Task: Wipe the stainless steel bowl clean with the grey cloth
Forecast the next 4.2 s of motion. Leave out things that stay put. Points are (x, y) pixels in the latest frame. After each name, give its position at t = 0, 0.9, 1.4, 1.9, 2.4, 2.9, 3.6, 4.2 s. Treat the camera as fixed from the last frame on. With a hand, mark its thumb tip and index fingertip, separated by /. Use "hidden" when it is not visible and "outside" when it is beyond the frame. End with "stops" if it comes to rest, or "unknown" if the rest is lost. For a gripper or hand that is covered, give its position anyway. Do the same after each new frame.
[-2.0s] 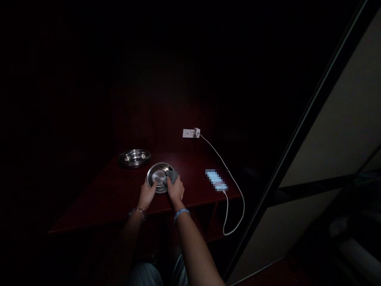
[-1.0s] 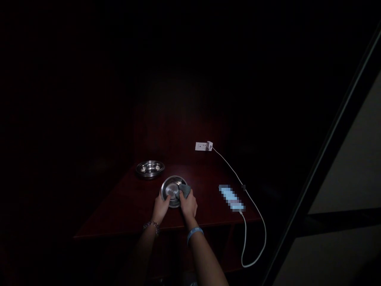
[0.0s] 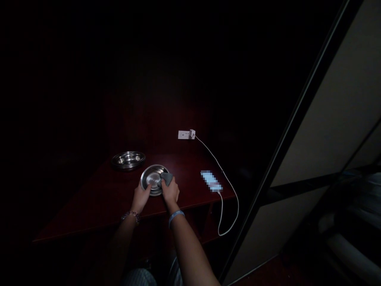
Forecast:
left hand: (151, 183)/(149, 178) (151, 183)/(149, 178) (151, 183)/(149, 178) (151, 183)/(149, 178) (151, 183)/(150, 178) (151, 183)/(149, 177) (150, 183)/(150, 178) (158, 185)/(151, 173)

